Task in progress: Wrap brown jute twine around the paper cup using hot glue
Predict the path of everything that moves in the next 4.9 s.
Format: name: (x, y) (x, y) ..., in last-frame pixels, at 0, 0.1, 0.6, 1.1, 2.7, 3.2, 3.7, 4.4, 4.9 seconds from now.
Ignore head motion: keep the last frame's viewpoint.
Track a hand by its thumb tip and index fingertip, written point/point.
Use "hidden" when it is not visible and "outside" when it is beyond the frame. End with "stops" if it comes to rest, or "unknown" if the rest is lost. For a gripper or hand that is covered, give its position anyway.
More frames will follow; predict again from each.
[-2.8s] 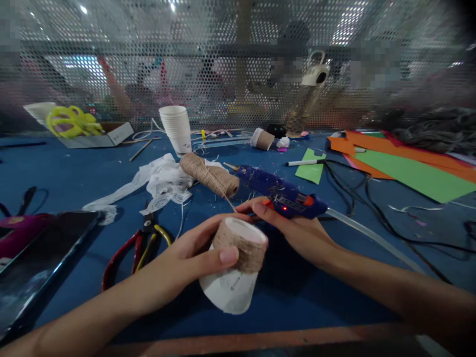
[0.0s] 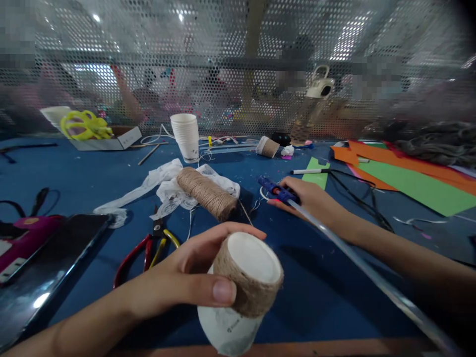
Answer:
blue hot glue gun: (278, 192) (272, 195) (269, 198) (264, 201) (264, 201) (264, 201) (264, 201) hidden hidden
spool of brown jute twine: (207, 193) (207, 193) (207, 193) (207, 193) (207, 193) (207, 193) (207, 193) (207, 193) (178, 197)
white lace ribbon: (170, 186) (170, 186) (170, 186) (188, 167) (194, 191) (191, 188) (196, 194) (165, 179) (165, 179)
left hand: (234, 298)/(262, 238) (236, 302)/(263, 240) (238, 307)/(264, 242) (237, 309)/(265, 241) unknown
right hand: (272, 203)/(280, 198) (274, 204)/(274, 194) (236, 194)/(235, 189) (218, 119)/(224, 126) (212, 191)/(213, 195) (218, 213)/(203, 193) (232, 196)/(226, 200) (202, 202)/(201, 193) (165, 199)/(187, 206)

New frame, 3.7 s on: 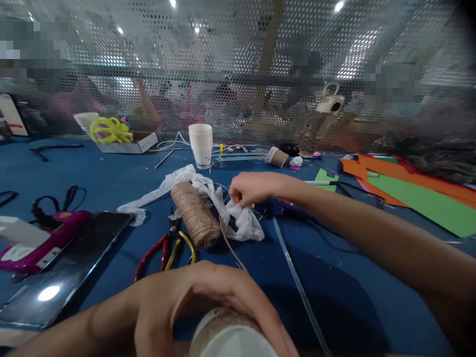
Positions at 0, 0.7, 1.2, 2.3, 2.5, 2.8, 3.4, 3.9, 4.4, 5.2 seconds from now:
twine-wrapped paper cup with floral print: hidden (238, 337) (247, 340) (267, 305) (280, 330) (251, 263) (239, 243) (238, 247) (233, 238) (236, 240)
blue hot glue gun: (278, 207) hidden hidden (279, 205) (279, 205) (295, 183) (350, 199) (312, 196) (299, 207) (330, 191)
spool of brown jute twine: (196, 213) (196, 213) (203, 201) (230, 182) stops
white lace ribbon: (212, 198) (194, 184) stops
thin white ring: hidden hidden hidden hidden hidden hidden (308, 211) (289, 205) (272, 236) (270, 204)
right hand: (244, 201)/(238, 205) (217, 206)/(216, 198) (189, 202)/(205, 209) (291, 211)/(281, 198) (293, 213)/(282, 205) (298, 201)/(298, 186) (307, 212)/(312, 218) (291, 213)/(297, 208) (281, 221)/(286, 220) (302, 195)/(295, 199)

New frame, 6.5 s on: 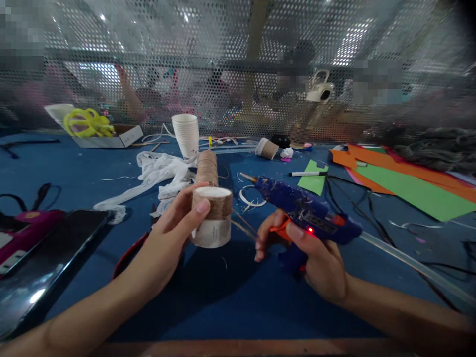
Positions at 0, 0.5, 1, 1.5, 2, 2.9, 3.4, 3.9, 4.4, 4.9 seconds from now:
twine-wrapped paper cup with floral print: (212, 217) (202, 208) (204, 208) (206, 212) (208, 212) (208, 213) (206, 214) (205, 216) (206, 215) (214, 223)
blue hot glue gun: (305, 210) (301, 242) (304, 226) (297, 239) (297, 239) (295, 247) (293, 240) (295, 241) (293, 242) (301, 218)
left hand: (208, 199)/(209, 185) (200, 191)/(201, 179) (200, 193)/(203, 176) (203, 195)/(210, 179) (205, 199)/(209, 183) (208, 199)/(211, 182) (203, 194)/(208, 180) (197, 191)/(212, 184) (199, 193)/(211, 187) (206, 197)/(215, 188)
right hand: (285, 221)/(271, 241) (267, 256)/(253, 247) (274, 234)/(276, 235) (263, 242)/(284, 256) (271, 243)/(283, 252) (273, 250)/(290, 260) (274, 245)/(289, 253) (274, 247)/(288, 254) (273, 246)/(287, 254) (266, 224)/(277, 238)

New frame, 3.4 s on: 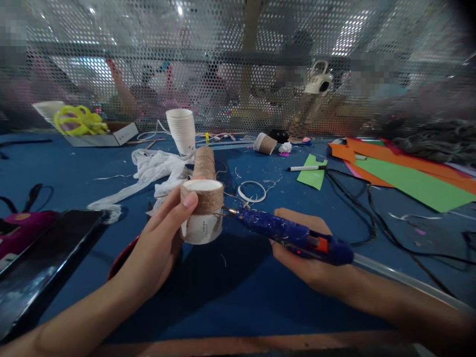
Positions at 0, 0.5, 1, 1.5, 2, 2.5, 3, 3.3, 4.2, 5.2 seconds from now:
twine-wrapped paper cup with floral print: (202, 211) (201, 213) (202, 212) (211, 220) (222, 229) (226, 230) (230, 232) (231, 231) (229, 235) (209, 216)
blue hot glue gun: (292, 235) (295, 237) (293, 237) (301, 213) (295, 216) (294, 208) (293, 207) (293, 208) (288, 214) (310, 236)
left hand: (199, 191)/(204, 176) (192, 188)/(208, 180) (195, 189)/(207, 183) (202, 193)/(212, 184) (222, 208)/(224, 196) (221, 211)/(227, 197) (222, 215)/(229, 198) (224, 216)/(229, 197) (233, 223)/(235, 201) (201, 196)/(210, 178)
right hand: (274, 241)/(289, 249) (273, 243)/(287, 250) (272, 242)/(286, 250) (265, 220)/(277, 234) (252, 232)/(271, 235) (256, 226)/(273, 233) (257, 226)/(272, 234) (256, 226)/(269, 233) (255, 232)/(265, 229) (269, 244)/(284, 258)

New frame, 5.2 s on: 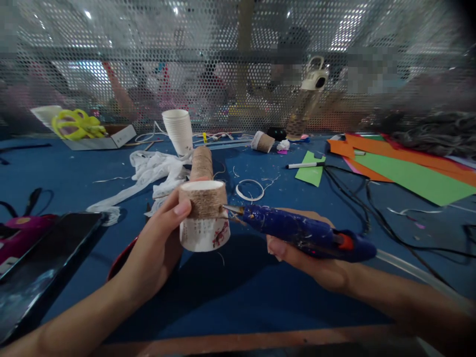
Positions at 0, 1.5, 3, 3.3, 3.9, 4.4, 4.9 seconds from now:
twine-wrapped paper cup with floral print: (204, 215) (200, 209) (200, 211) (197, 208) (217, 220) (218, 223) (221, 230)
blue hot glue gun: (305, 233) (299, 237) (297, 242) (291, 236) (294, 226) (307, 214) (299, 207)
left hand: (195, 196)/(206, 178) (190, 193)/(199, 174) (188, 195)/(196, 178) (186, 189)/(193, 174) (211, 208)/(216, 190) (218, 208)/(217, 190) (221, 210)/(222, 196)
right hand: (264, 242)/(279, 256) (268, 241)/(277, 251) (268, 246)/(285, 257) (266, 239)/(281, 250) (251, 246)/(257, 233) (259, 227)/(279, 231) (256, 222)/(275, 232)

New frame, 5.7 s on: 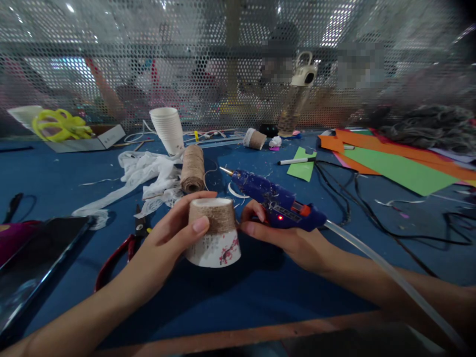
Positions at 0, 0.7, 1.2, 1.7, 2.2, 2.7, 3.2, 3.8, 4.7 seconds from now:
twine-wrapped paper cup with floral print: (213, 232) (216, 233) (217, 232) (217, 232) (202, 228) (202, 225) (186, 211) stops
blue hot glue gun: (277, 201) (277, 200) (272, 201) (275, 204) (278, 200) (290, 192) (285, 216) (284, 226) (286, 230)
left hand: (208, 214)/(214, 196) (209, 216)/(215, 196) (213, 215)/(220, 199) (213, 216)/(217, 200) (200, 199)/(210, 197) (200, 200)/(207, 192) (174, 194)/(181, 173) (168, 192)/(177, 172) (172, 194)/(177, 171)
right hand: (242, 224)/(253, 229) (242, 223)/(248, 230) (240, 223)/(257, 225) (240, 226)/(257, 227) (240, 226)/(262, 218) (248, 208)/(269, 210) (255, 241)/(260, 239) (248, 236)/(270, 247) (259, 233)/(277, 245)

